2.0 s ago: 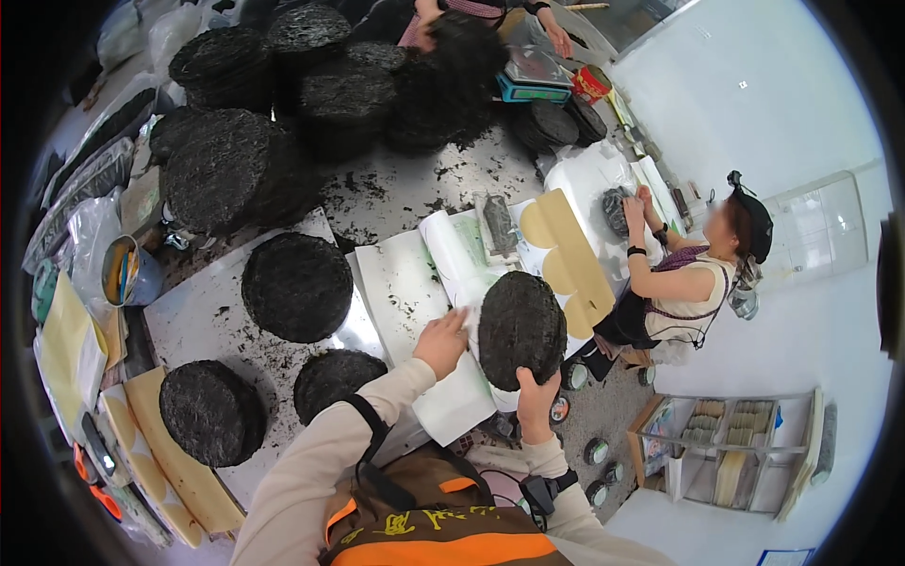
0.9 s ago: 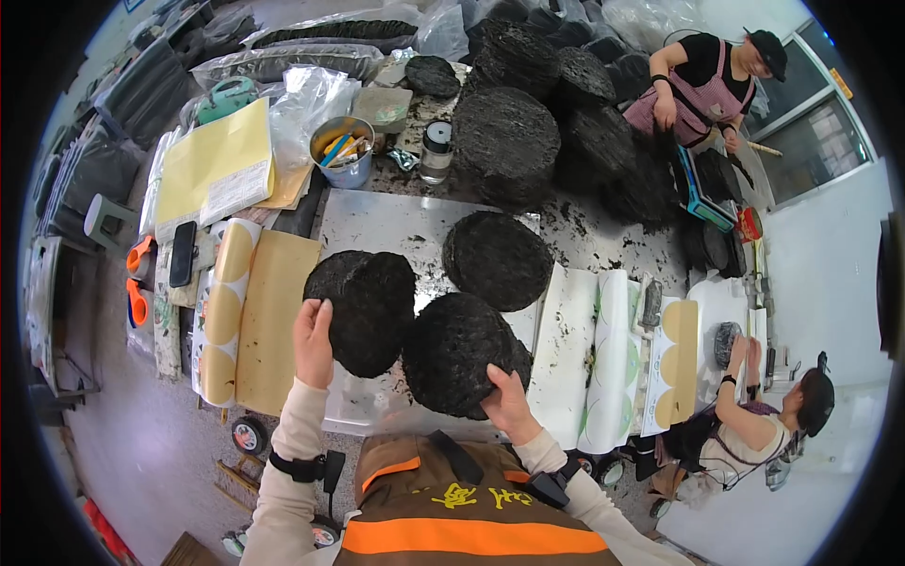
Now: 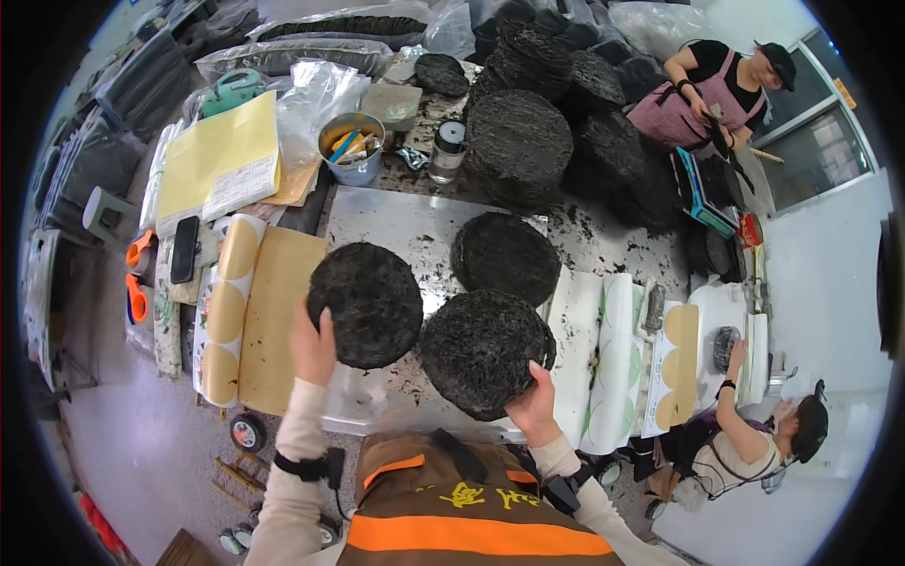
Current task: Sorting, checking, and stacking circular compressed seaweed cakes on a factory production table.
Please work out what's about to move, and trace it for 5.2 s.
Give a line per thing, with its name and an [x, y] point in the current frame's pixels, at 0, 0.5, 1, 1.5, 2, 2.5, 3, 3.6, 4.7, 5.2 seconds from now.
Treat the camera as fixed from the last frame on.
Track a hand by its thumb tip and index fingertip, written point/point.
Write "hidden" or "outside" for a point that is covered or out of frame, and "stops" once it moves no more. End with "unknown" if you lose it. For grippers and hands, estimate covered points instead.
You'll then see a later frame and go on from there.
tall stack of round seaweed cakes: [366, 307] [366, 307] [366, 307] [366, 307] [366, 307] [366, 307] [365, 314] [360, 306] [359, 224] [359, 224]
left hand: [334, 314]/[317, 298] [453, 382]/[442, 362] [497, 410]/[485, 383] [422, 369]/[414, 352] [494, 403]/[497, 390] [314, 324]/[309, 315] [328, 328]/[308, 305] [339, 323]/[300, 300] [461, 414]/[477, 379] [461, 411]/[477, 377]
right hand: [536, 364]/[517, 345] [518, 380]/[505, 352] [522, 387]/[507, 353] [549, 364]/[518, 346] [504, 400]/[510, 359] [527, 381]/[526, 347] [531, 363]/[510, 343] [513, 346]/[522, 332] [492, 387]/[494, 380] [525, 386]/[528, 380]

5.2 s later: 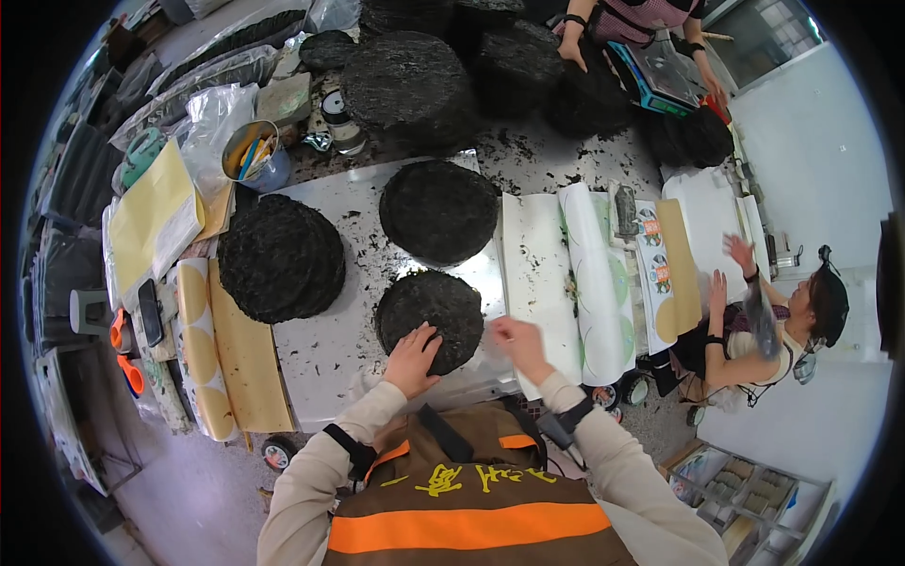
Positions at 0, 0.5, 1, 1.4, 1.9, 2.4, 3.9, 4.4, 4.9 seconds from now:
stack of round seaweed cakes: [428, 320] [428, 320] [428, 320] [428, 320] [432, 323] [455, 322] [434, 332] [449, 338] [458, 331]
stack of round seaweed cakes: hidden hidden hidden hidden hidden [406, 317] [358, 324] stops
left hand: [441, 377]/[444, 338] [425, 357]/[416, 332] [372, 312]/[366, 299] [436, 377]/[436, 346] [443, 382]/[433, 344] [390, 348]/[391, 333] [479, 387]/[453, 362] [420, 365]/[417, 357] [370, 363]/[369, 362]
right hand: [498, 333]/[501, 326] [523, 310]/[525, 302] [465, 342]/[465, 331] [558, 312]/[565, 298] [489, 304]/[468, 306] [495, 329]/[491, 312] [490, 357]/[487, 334] [524, 340]/[501, 331] [535, 337]/[512, 325]

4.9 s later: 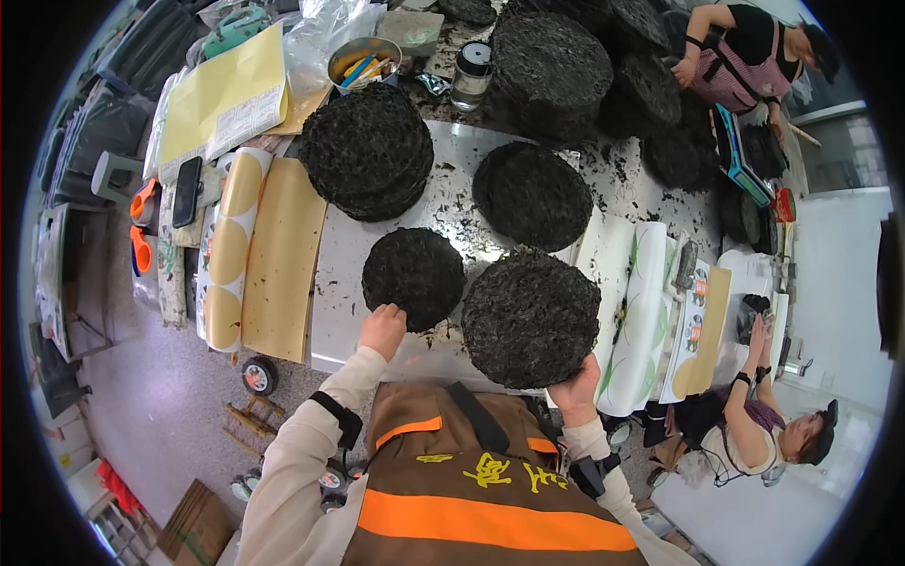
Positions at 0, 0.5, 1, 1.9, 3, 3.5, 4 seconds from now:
stack of round seaweed cakes: [530, 320] [544, 328] [559, 330] [568, 331] [553, 309] [521, 315] [513, 317]
left hand: [405, 320]/[404, 318] [401, 321]/[400, 318] [399, 325]/[396, 321] [388, 322]/[386, 317] [555, 363]/[549, 333] [525, 367]/[511, 335] [528, 377]/[504, 337]
right hand: [584, 348]/[566, 329] [593, 358]/[576, 339] [607, 360]/[590, 340] [613, 361]/[598, 342] [573, 354]/[572, 327] [554, 347]/[541, 327] [544, 362]/[536, 329]

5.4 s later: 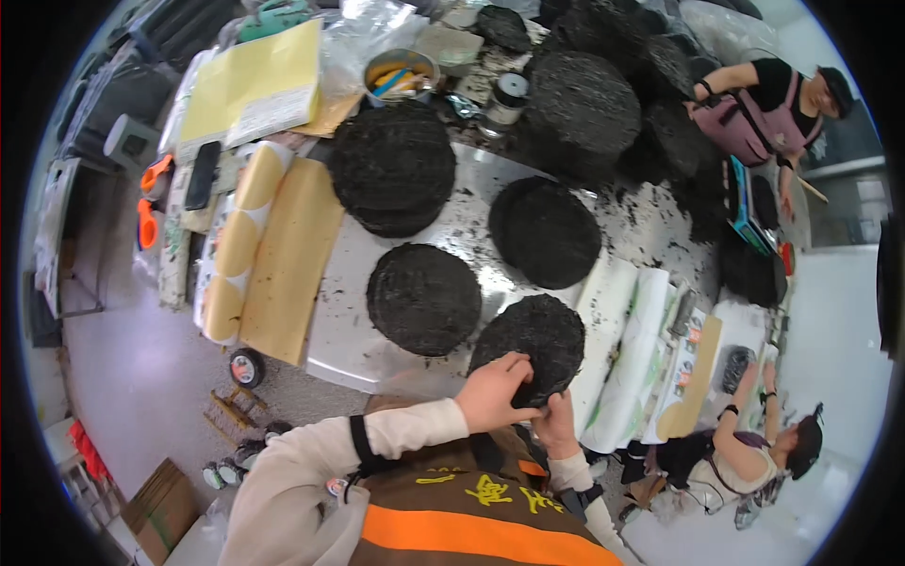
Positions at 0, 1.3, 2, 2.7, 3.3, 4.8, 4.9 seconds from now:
tall stack of round seaweed cakes: [392, 167] [392, 167] [392, 167] [389, 153] [381, 149] stops
stack of round seaweed cakes: [544, 232] [544, 232] [544, 232] [545, 232] [524, 261] [511, 352] [510, 350]
stack of round seaweed cakes: [423, 299] [423, 299] [412, 296] [381, 139] hidden hidden hidden
round seaweed cake: hidden hidden hidden hidden hidden [434, 317] [412, 307]
left hand: [540, 415]/[530, 380] [480, 379]/[494, 347] [392, 291]/[376, 274] [342, 141]/[299, 111] [504, 252]/[483, 236] [412, 332]/[408, 311] [378, 311]/[360, 294]
right hand: [551, 394]/[541, 364] [555, 373]/[540, 356] [449, 316]/[462, 302] [583, 266]/[572, 269] [568, 276]/[566, 265] [529, 375]/[536, 353] [530, 375]/[537, 353]

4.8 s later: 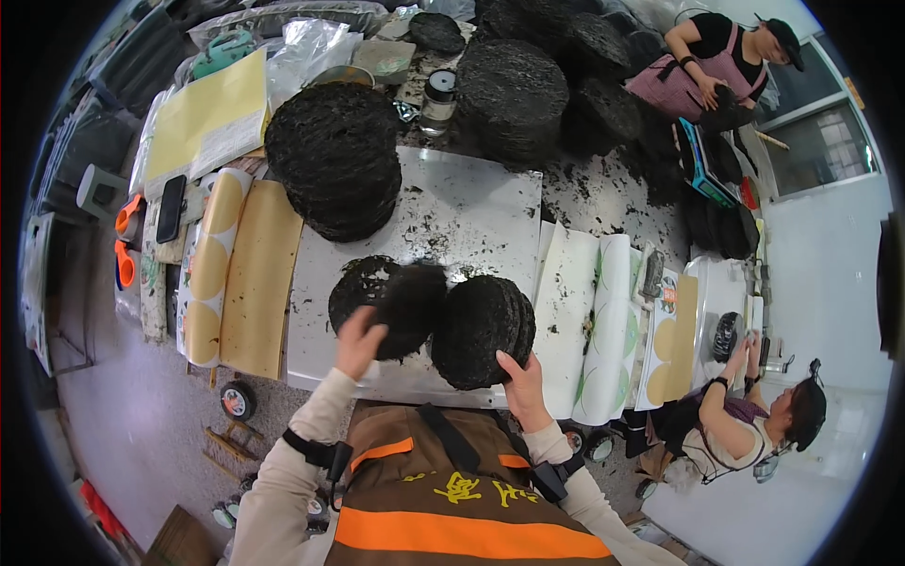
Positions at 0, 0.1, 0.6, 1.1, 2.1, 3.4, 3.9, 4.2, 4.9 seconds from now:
stack of round seaweed cakes: [482, 333] [481, 332] [483, 337] [475, 326] [487, 317] [474, 320] [494, 324] [533, 310] [652, 334]
round seaweed cake: [404, 308] [383, 303] [377, 303] hidden hidden hidden hidden hidden hidden
left hand: [386, 327]/[381, 309] [353, 312]/[334, 297] [456, 345]/[447, 337] [486, 362]/[471, 348] [385, 295]/[385, 297] [496, 374]/[479, 352] [370, 299]/[364, 290] [517, 354]/[515, 346] [605, 349]/[604, 346]
right hand: [504, 354]/[510, 333] [506, 354]/[512, 334] [503, 357]/[507, 337] [502, 357]/[503, 332] [525, 356]/[517, 332] [513, 357]/[509, 337] [531, 358]/[526, 340] [537, 360]/[547, 344] [626, 374]/[634, 368]

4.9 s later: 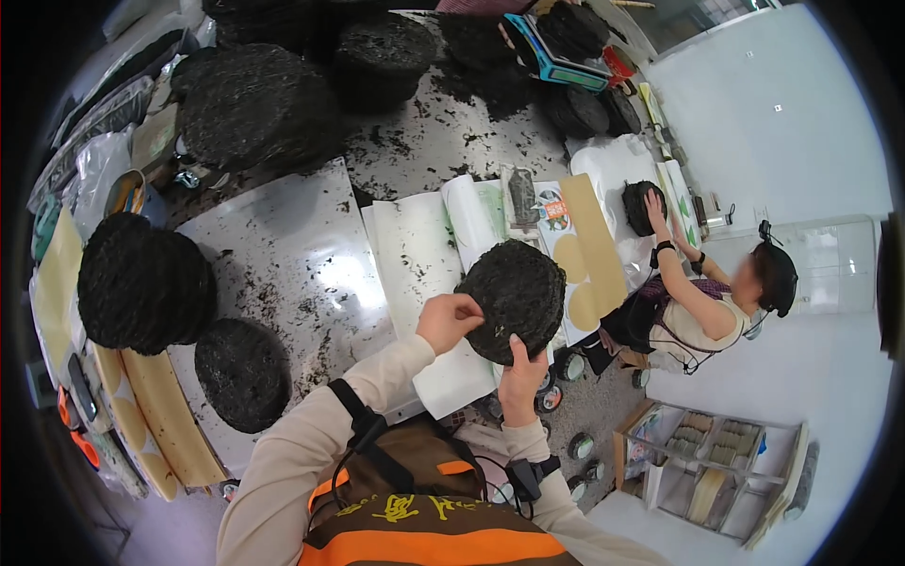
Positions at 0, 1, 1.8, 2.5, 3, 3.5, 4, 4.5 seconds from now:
stack of round seaweed cakes: [512, 300] [527, 287] [437, 306] [321, 366] [336, 372] [345, 368] [493, 323] [449, 307]
left hand: [482, 319]/[480, 316] [482, 319]/[481, 314] [463, 359]/[437, 330] [363, 421]/[335, 400] [254, 375]/[252, 372] [249, 362]/[248, 362] [342, 330]/[340, 325] [438, 340]/[421, 317]
right hand: [518, 338]/[527, 323] [536, 325]/[546, 311] [471, 352]/[471, 327] [363, 400]/[361, 367] [391, 375]/[374, 357] [397, 380]/[385, 361] [546, 365]/[535, 339] [492, 351]/[490, 325]

